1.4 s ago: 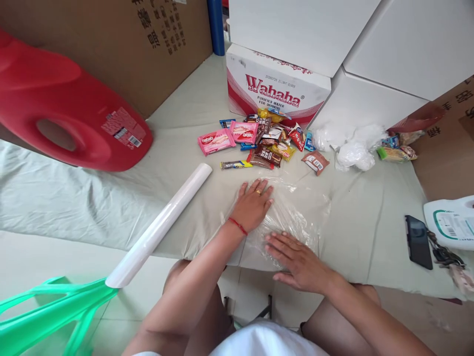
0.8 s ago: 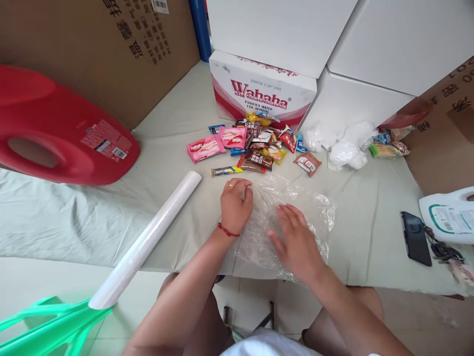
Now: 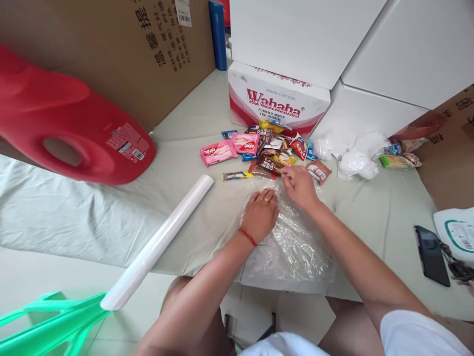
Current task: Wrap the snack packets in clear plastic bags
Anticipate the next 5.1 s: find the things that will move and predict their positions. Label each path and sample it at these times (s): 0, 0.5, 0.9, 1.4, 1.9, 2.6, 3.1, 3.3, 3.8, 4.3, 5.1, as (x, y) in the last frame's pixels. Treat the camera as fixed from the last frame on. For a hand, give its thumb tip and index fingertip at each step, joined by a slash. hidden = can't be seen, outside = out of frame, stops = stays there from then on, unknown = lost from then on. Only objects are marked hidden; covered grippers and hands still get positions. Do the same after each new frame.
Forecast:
dark brown snack packet: (270, 167) (285, 156) (301, 176) (286, 218) stops
red and brown snack sachet: (258, 171) (258, 171) (258, 171) (258, 171) (258, 171) (265, 159) (289, 221) (288, 218) (301, 183) (299, 154) (299, 154)
left hand: (279, 206)/(278, 198) (278, 212)/(278, 201) (275, 209)/(277, 201) (260, 212)/(275, 203) (259, 211)/(274, 200) (263, 208)/(273, 197) (261, 207)/(273, 197) (260, 207)/(272, 197) (261, 208)/(273, 197) (263, 207)/(273, 197) (266, 208)/(274, 198)
right hand: (283, 174)/(277, 172) (282, 163)/(286, 157) (303, 184)/(295, 174) (289, 210)/(288, 215) (287, 231)/(283, 213) (270, 162)/(265, 158) (289, 211)/(281, 212) (284, 222)/(282, 206) (297, 185)/(293, 178) (250, 155)/(255, 139) (270, 143)/(270, 148)

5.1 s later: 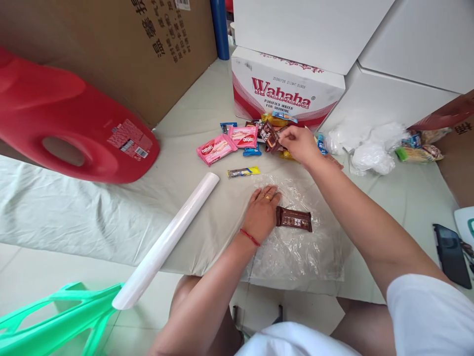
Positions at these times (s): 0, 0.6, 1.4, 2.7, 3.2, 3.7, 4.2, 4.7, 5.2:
dark brown snack packet: (270, 136) (299, 213) (293, 216) (295, 213) (295, 213) (295, 213) (295, 213) hidden hidden
dark brown snack packet: (277, 131) (277, 131) (277, 131) (277, 131) (255, 122) (277, 159) (307, 212) (293, 215) (296, 215)
left hand: (273, 205)/(282, 195) (269, 205)/(281, 194) (269, 206)/(281, 194) (269, 204)/(282, 194) (270, 204)/(281, 194) (271, 204)/(281, 194) (264, 203)/(279, 192) (265, 202)/(278, 193) (277, 196)/(279, 188)
right hand: (278, 137)/(277, 142) (304, 236)/(302, 223) (293, 227)/(287, 208) (293, 175)/(287, 175) (258, 130)/(255, 123) unknown

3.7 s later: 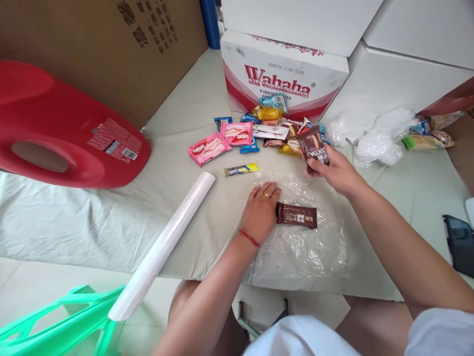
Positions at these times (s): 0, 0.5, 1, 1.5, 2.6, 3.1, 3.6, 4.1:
clear plastic wrap sheet: (301, 237) (301, 237) (301, 237) (302, 235) (297, 209) (295, 209) (299, 203) (297, 202)
dark brown snack packet: (274, 159) (302, 211) (290, 214) (295, 214) (297, 215) stops
left hand: (271, 203)/(282, 191) (264, 202)/(279, 190) (265, 201)/(279, 190) (277, 194)/(279, 185) (269, 185)/(274, 188) (265, 201)/(259, 184) (257, 183)/(253, 175) (294, 227)/(311, 218)

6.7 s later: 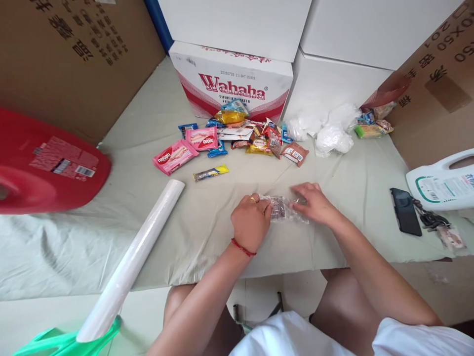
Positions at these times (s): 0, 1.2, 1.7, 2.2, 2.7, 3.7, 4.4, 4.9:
clear plastic wrap sheet: (281, 209) (269, 203) (282, 194) (379, 161) (377, 130) (377, 141) stops
dark brown snack packet: (276, 209) (269, 202) (281, 194) (378, 161) (377, 131) (377, 141) stops
clear plastic wrap sheet: hidden hidden hidden hidden hidden hidden (279, 194) (294, 223)
left hand: (269, 205)/(270, 205) (276, 227)/(274, 205) (266, 217)/(262, 195) (266, 206)/(261, 197) (259, 213)/(265, 212) (266, 210)/(274, 212) (266, 196)/(264, 196) (283, 210)/(280, 197)
right hand: (292, 202)/(291, 191) (279, 200)/(272, 200) (286, 201)/(286, 187) (386, 154)/(379, 157) (379, 127)/(380, 128) unknown

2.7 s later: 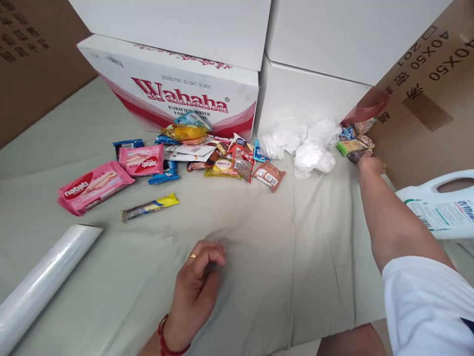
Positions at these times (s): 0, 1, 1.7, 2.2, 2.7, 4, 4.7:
clear plastic wrap sheet: (361, 150) (362, 162) stops
dark brown snack packet: (361, 150) (362, 162) stops
clear plastic wrap sheet: hidden hidden (239, 246) (260, 289) (262, 240) (234, 246) (248, 253)
left hand: (213, 272)/(220, 272) (223, 265)/(236, 266) (218, 251)/(218, 247) (246, 266)/(245, 243) (258, 265)/(256, 261) (232, 243)/(230, 254) (233, 248)/(234, 253)

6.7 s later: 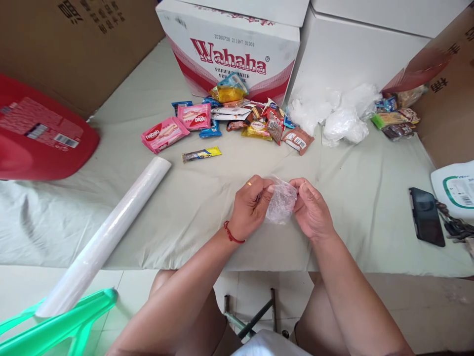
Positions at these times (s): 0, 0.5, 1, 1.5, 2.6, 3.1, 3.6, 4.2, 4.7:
clear plastic wrap sheet: (280, 201) (278, 199) (273, 195) (266, 195) (266, 198) (278, 199) (265, 192) (275, 184) (270, 195)
left hand: (274, 186)/(274, 195) (257, 170)/(255, 181) (255, 169)/(251, 180) (244, 168)/(240, 177) (227, 168)/(226, 180) (241, 182)/(239, 192) unknown
right hand: (299, 183)/(292, 193) (300, 179)/(300, 188) (294, 182)/(290, 181) (293, 180)/(288, 183) (276, 199)/(278, 205) (305, 179)/(306, 184) (298, 167)/(308, 169) (285, 179)/(297, 189) (309, 173)/(314, 180)

